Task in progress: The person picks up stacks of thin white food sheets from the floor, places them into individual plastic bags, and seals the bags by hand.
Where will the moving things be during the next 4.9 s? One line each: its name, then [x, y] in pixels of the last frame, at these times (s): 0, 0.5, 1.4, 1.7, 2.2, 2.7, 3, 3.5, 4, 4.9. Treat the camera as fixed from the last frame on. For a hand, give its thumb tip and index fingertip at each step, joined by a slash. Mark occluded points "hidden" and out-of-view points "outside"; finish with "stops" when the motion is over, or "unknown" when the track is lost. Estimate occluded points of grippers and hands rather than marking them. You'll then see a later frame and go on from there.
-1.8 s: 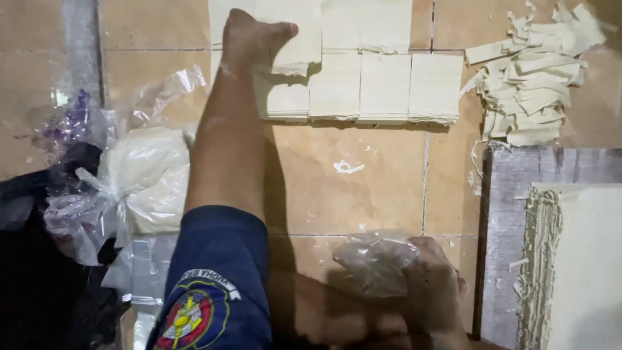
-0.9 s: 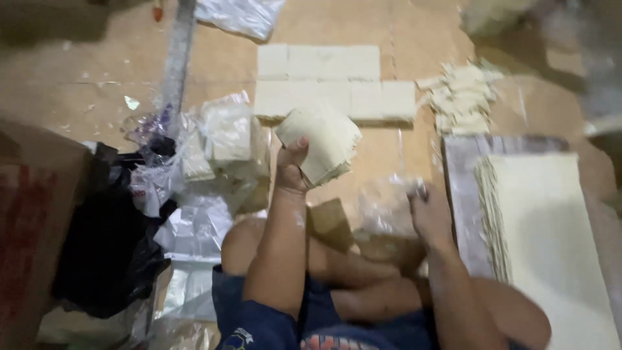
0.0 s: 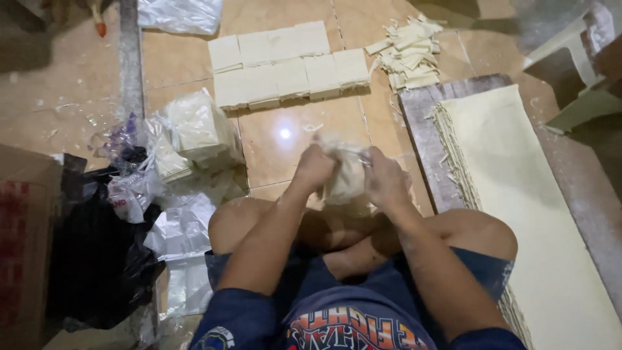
stack of white dough sheets: [344, 175] [323, 146] [339, 166] [331, 177] [341, 182] [330, 188] [334, 191] [336, 178] [337, 178] [344, 187]
clear plastic bag: [344, 177] [321, 148] [339, 165] [331, 175] [340, 180] [330, 187] [334, 191] [336, 177] [337, 177] [344, 185]
left hand: [337, 164]/[329, 155] [309, 134]/[291, 134] [322, 144]/[326, 150] [311, 157]/[312, 155] [336, 165]/[338, 158] [339, 160]/[342, 168] [342, 165]/[343, 169] [343, 183]/[334, 146] [315, 160]/[312, 159] [337, 165]/[336, 164]
right hand: [367, 163]/[368, 161] [373, 172]/[372, 173] [360, 146]/[358, 158] [346, 156]/[353, 174] [341, 165]/[337, 149] [343, 171]/[341, 156] [353, 159]/[353, 156] [335, 156]/[337, 153] [369, 155]/[370, 151] [341, 165]/[335, 149]

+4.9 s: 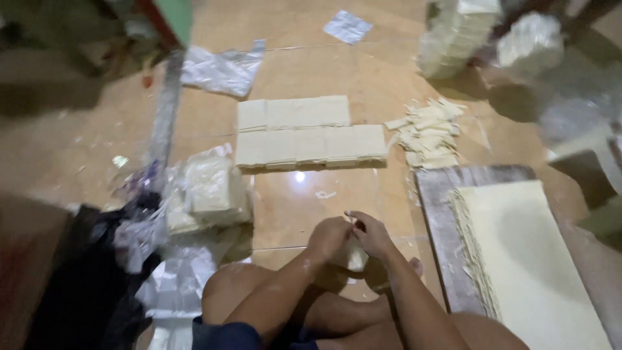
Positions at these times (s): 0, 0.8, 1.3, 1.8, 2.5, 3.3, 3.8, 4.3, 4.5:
stack of white dough sheets: [354, 253] [354, 227] [357, 246] [269, 211] [175, 194] [187, 195] stops
clear plastic bag: [354, 251] [353, 226] [357, 242] [268, 211] [173, 193] [187, 193] stops
clear plastic bag: hidden hidden hidden hidden hidden [202, 243] [283, 260] [343, 245] [354, 231]
left hand: [349, 234]/[349, 232] [358, 217]/[356, 209] [346, 256]/[349, 237] [260, 217]/[266, 208] [170, 192]/[164, 186] [183, 243]/[182, 243] [259, 237]/[281, 219] [317, 233]/[324, 228] [319, 219]/[322, 214]

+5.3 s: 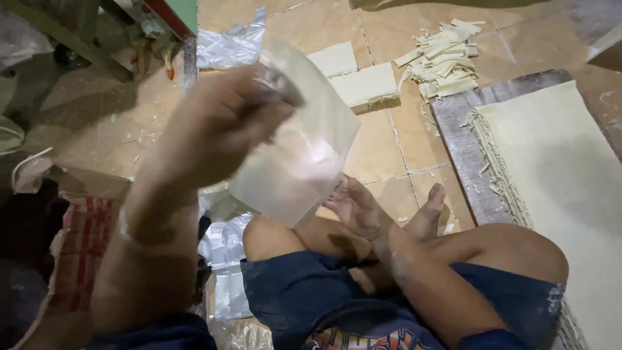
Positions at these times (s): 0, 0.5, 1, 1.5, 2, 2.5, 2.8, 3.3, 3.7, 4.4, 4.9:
stack of white dough sheets: [317, 100] [317, 100] [317, 100] [317, 100] [317, 100] [317, 100] [316, 98] [317, 129] [307, 152] [405, 195] [374, 182]
clear plastic bag: [294, 141] [305, 145] [367, 192] [383, 199] [375, 194] [365, 188] [365, 184] [375, 183] [383, 181] [410, 212] [371, 174]
left hand: [287, 117]/[294, 113] [262, 119]/[245, 83] [352, 191]/[351, 189] [346, 180]/[346, 179] [343, 143]/[343, 144] [307, 83]/[310, 108] [310, 81]/[309, 99] [317, 130]/[300, 115] [281, 146]/[286, 132] [380, 207]/[394, 185] [365, 171]/[351, 159]
right hand: [353, 182]/[324, 175] [367, 164]/[358, 191] [371, 176]/[373, 194] [375, 186]/[387, 198] [393, 186]/[394, 179] [374, 185]/[383, 185] [378, 178]/[383, 178] [394, 162]/[399, 161] [395, 160]/[402, 164] [418, 166]/[413, 172] [399, 188]/[401, 190]

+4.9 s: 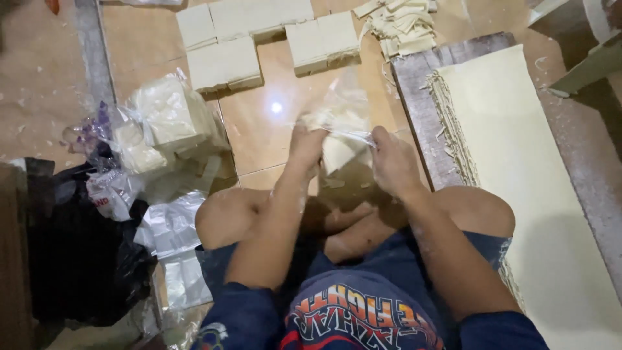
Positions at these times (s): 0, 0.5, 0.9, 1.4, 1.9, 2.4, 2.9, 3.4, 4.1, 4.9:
stack of white dough sheets: [342, 134] [318, 110] [323, 124] [315, 142] [314, 147] [336, 153] [330, 140] [341, 129] [331, 147] [343, 154]
clear plastic bag: [342, 126] [311, 115] [317, 126] [311, 142] [310, 145] [335, 150] [329, 136] [340, 123] [330, 142] [342, 148]
left hand: [337, 123]/[320, 110] [315, 115]/[275, 94] [310, 131]/[301, 116] [301, 119]/[303, 126] [311, 130]/[323, 122] [329, 137]/[327, 139] [336, 108]/[338, 117] [335, 141]/[326, 100] [304, 130]/[303, 132] [336, 125]/[336, 117]
right hand: [372, 140]/[374, 142] [335, 164]/[331, 172] [318, 156]/[316, 164] [338, 123]/[338, 132] [322, 121]/[320, 124] [343, 128]/[341, 118] [341, 118]/[339, 111] [365, 100]/[363, 98] [362, 127]/[365, 121] [341, 130]/[336, 110]

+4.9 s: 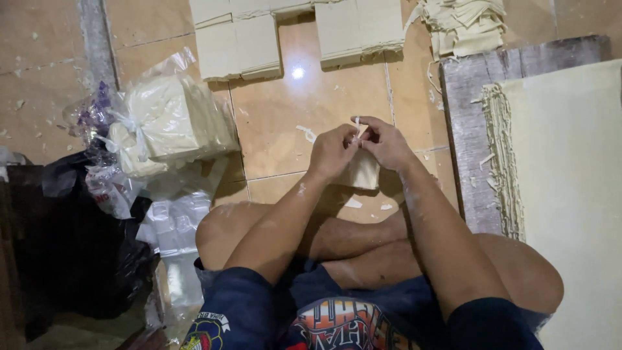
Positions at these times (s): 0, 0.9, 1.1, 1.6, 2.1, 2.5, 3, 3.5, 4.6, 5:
stack of white dough sheets: [361, 170] [354, 168] [355, 164] [323, 128] [109, 169] [131, 137] [120, 133] stops
clear plastic bag: [361, 167] [353, 167] [354, 162] [322, 126] [107, 167] [130, 136] [120, 131] stops
clear plastic bag: hidden hidden hidden hidden hidden hidden hidden hidden [373, 188] [258, 142]
bundle of flat plastic bags: [183, 282] [183, 282] [183, 282] [183, 282] [183, 282] [183, 282] [183, 282] [151, 246] [383, 196] [367, 159]
left hand: [356, 144]/[356, 135] [342, 163]/[342, 133] [339, 177]/[349, 140] [310, 152]/[303, 124] [85, 179]/[71, 155] [108, 141]/[98, 135] [182, 237]/[163, 232] [135, 232]/[132, 234] [352, 176]/[353, 169] [169, 139]/[171, 143]
right hand: [361, 145]/[357, 123] [368, 141]/[377, 135] [348, 172]/[365, 150] [317, 126]/[327, 113] [251, 166]/[253, 150] [288, 161]/[291, 152] [298, 172]/[303, 163] [293, 198]/[295, 178] [387, 171]/[399, 174] [366, 148]/[377, 145]

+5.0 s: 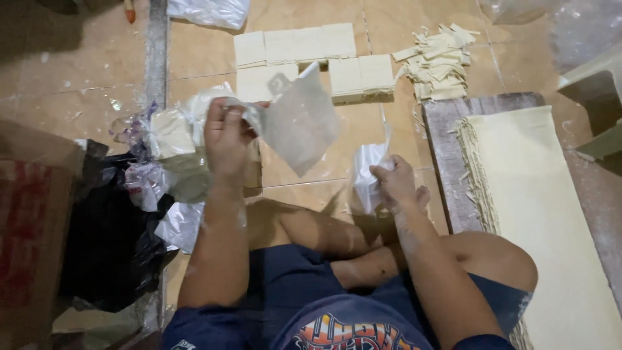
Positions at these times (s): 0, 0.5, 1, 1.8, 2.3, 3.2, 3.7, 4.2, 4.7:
stack of white dough sheets: [345, 77] [345, 77] [345, 77] [345, 77] [345, 77] [345, 77] [353, 81] [326, 103] [390, 189]
clear plastic bag: [296, 122] [248, 174] [348, 156] [394, 173] [376, 165] [394, 179] [381, 160] [378, 167] [396, 211]
bundle of flat plastic bags: [369, 177] [299, 173] stops
left hand: [238, 108]/[239, 110] [256, 127]/[267, 121] [325, 137]/[328, 139] [378, 179]/[372, 151] [343, 150]/[351, 148] [332, 102]/[322, 97] [361, 66]/[346, 73] [337, 90]/[318, 77] [377, 196]/[390, 162]
right hand: [369, 167]/[379, 166] [278, 169]/[270, 113] [387, 137]/[398, 137] [380, 166]/[381, 171] [387, 171]/[395, 184] [416, 166]/[423, 168] [415, 154]/[411, 145] [408, 151]/[414, 158] [411, 156]/[405, 168]

